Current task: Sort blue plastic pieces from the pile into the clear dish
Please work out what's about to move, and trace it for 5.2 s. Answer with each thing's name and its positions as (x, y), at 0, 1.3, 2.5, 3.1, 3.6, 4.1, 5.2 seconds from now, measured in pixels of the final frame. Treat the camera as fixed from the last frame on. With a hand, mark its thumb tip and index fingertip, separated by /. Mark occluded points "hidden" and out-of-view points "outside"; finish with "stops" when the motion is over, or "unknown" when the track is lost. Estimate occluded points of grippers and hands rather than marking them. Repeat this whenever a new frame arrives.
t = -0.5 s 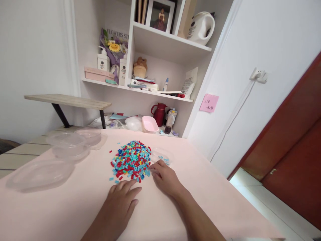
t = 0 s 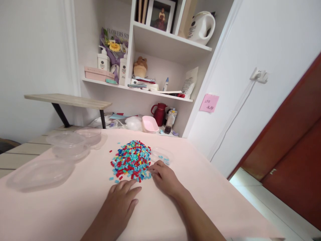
small light blue plastic piece: (149, 169) (165, 154) hidden hidden hidden hidden hidden
right hand: (155, 174)/(147, 170) (168, 156)/(164, 156) (149, 184)/(141, 172) (149, 182)/(141, 180) (150, 182)/(147, 175) (152, 181)/(148, 177) (173, 155)/(171, 149)

